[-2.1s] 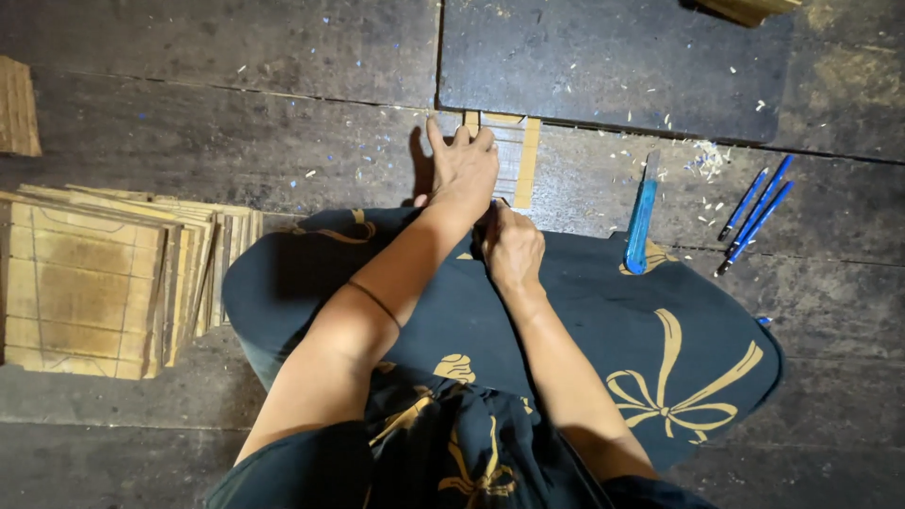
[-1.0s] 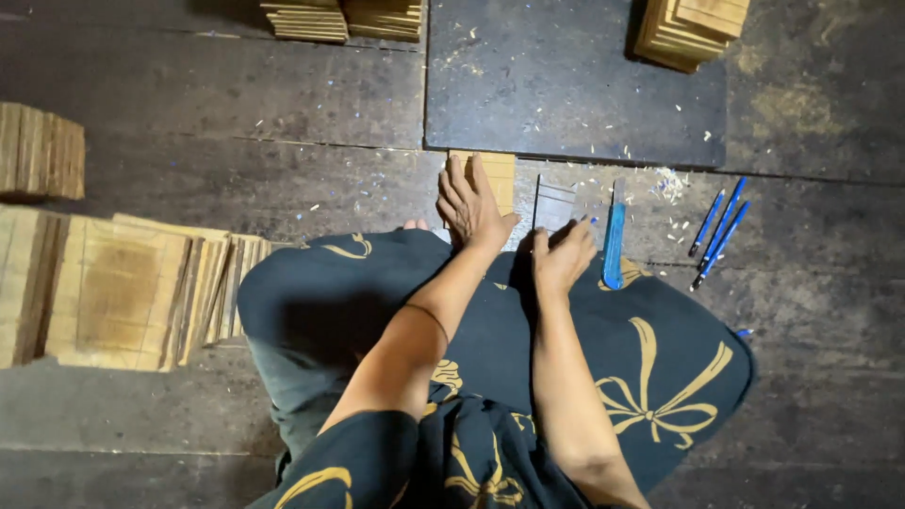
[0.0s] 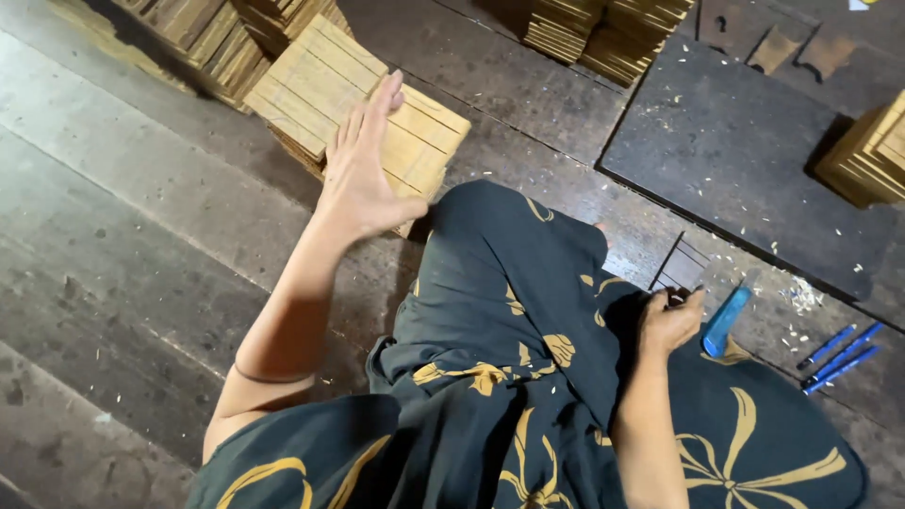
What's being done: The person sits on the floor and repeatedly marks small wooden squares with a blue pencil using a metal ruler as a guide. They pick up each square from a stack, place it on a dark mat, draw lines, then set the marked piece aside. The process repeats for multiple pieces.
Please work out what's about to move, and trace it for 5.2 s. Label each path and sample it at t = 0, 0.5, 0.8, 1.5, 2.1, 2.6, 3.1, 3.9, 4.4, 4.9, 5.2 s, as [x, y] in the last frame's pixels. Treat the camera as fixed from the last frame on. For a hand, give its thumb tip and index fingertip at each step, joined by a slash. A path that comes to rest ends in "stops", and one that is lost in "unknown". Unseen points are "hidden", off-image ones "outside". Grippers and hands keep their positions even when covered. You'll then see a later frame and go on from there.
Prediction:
small wooden square: [895, 139] [895, 139] [895, 139] [895, 139] outside [884, 144] [644, 228] [640, 216] stops
grey metal ruler template: [680, 267] [680, 267] [680, 267] [680, 267] [680, 267] [680, 267] [680, 267] [681, 259] [682, 241] [636, 229] [637, 227]
blue pencil: [686, 294] [692, 294] [706, 300] [748, 273] outside [822, 213] [686, 246] [716, 274] [701, 259] [669, 247] [662, 240]
left hand: [415, 206]/[399, 76] [425, 191]/[421, 141] [420, 189]/[416, 141] [604, 200]/[605, 169] [603, 198]/[597, 181] [611, 264]/[602, 262] [614, 271]/[601, 271] [597, 244]/[619, 220] [595, 242]/[621, 216] [595, 240]/[623, 211] [600, 245]/[630, 213]
right hand: [667, 293]/[705, 288] [673, 293]/[701, 286] [685, 297]/[712, 291] [714, 268]/[761, 265] [875, 149]/outside [873, 181]/[891, 203] [607, 249]/[679, 242] [647, 267]/[715, 267] [653, 258]/[687, 254] [630, 256]/[672, 241] [629, 251]/[670, 235]

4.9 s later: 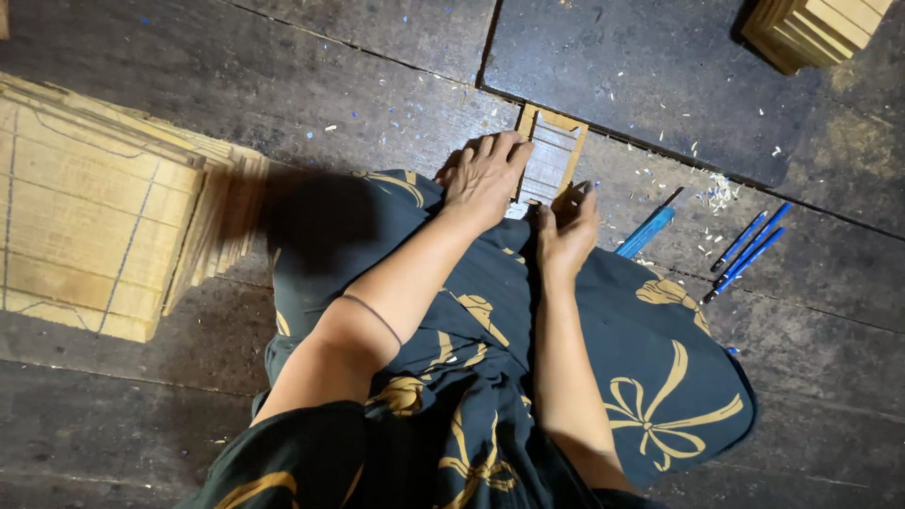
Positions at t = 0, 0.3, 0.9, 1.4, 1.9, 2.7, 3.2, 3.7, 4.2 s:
blue pencil: [588, 188] [579, 181] [575, 178] [587, 148] [584, 132] [585, 129] [547, 217] [529, 184] hidden
left hand: [499, 199]/[527, 154] [506, 206]/[536, 157] [519, 203]/[538, 149] [536, 194]/[546, 150] [534, 191]/[546, 149] [534, 191]/[546, 149] [535, 191]/[547, 148] [538, 129]/[551, 133] [540, 118]/[612, 20]
right hand: [544, 206]/[591, 180] [542, 200]/[587, 174] [547, 193]/[585, 169] [586, 162]/[592, 149] [586, 153]/[577, 139] [591, 142]/[585, 130] [558, 228]/[547, 221] [532, 211]/[534, 181] [513, 149]/[516, 133]

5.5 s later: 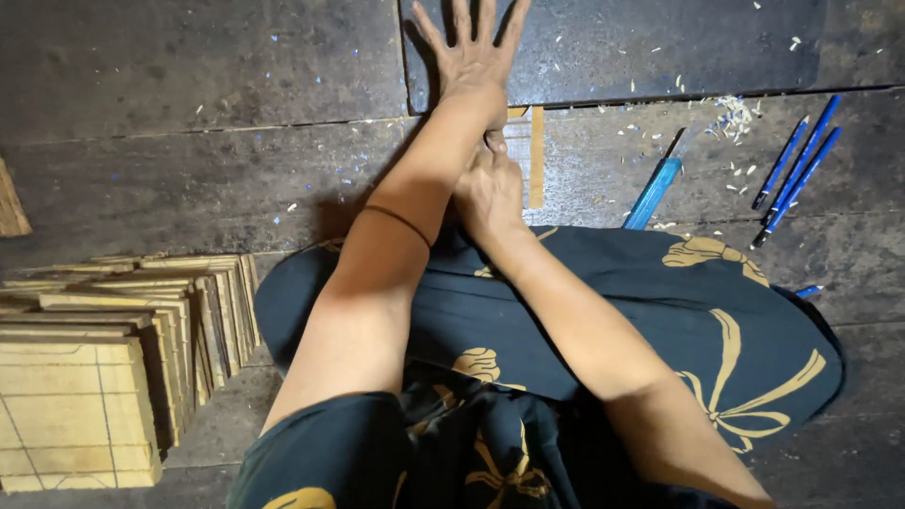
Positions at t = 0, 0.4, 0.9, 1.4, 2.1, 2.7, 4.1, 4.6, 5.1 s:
grey metal ruler template: [513, 156] [513, 156] [513, 156] [513, 156] [513, 156] [513, 156] [513, 156] [513, 156] [599, 145]
blue pencil: hidden [513, 203] [495, 112] hidden hidden hidden [499, 203] [569, 186] [633, 171]
left hand: [479, 121]/outside [487, 143]/[488, 0] [495, 141]/[426, 36] [465, 146]/[430, 32] [481, 145]/[431, 32] [494, 142]/[430, 35] [492, 139]/[440, 41] [490, 142]/[437, 48] [530, 180]/[483, 116]
right hand: [462, 185]/[467, 158] [519, 249]/[520, 218] [509, 117]/[504, 116] [501, 116]/[501, 126] [528, 118]/[526, 115] [549, 137]/[542, 134] [515, 218]/[504, 199] [516, 210]/[531, 179] [573, 191]/[632, 169]

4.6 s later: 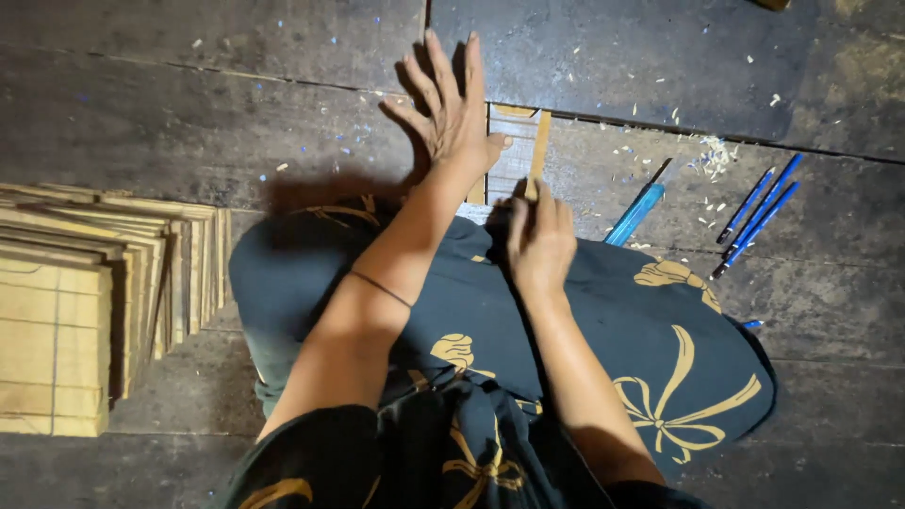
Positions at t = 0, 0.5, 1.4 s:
small wooden square: [508, 156] [509, 154] [15, 424]
grey metal ruler template: [511, 156] [595, 165] [595, 166]
blue pencil: [566, 198] [623, 193] [623, 197]
left hand: [499, 143]/[468, 41] [531, 186]/[501, 116] [119, 478]/outside
right hand: [516, 212]/[535, 184] [565, 204]/[623, 192] [576, 196]/[641, 200]

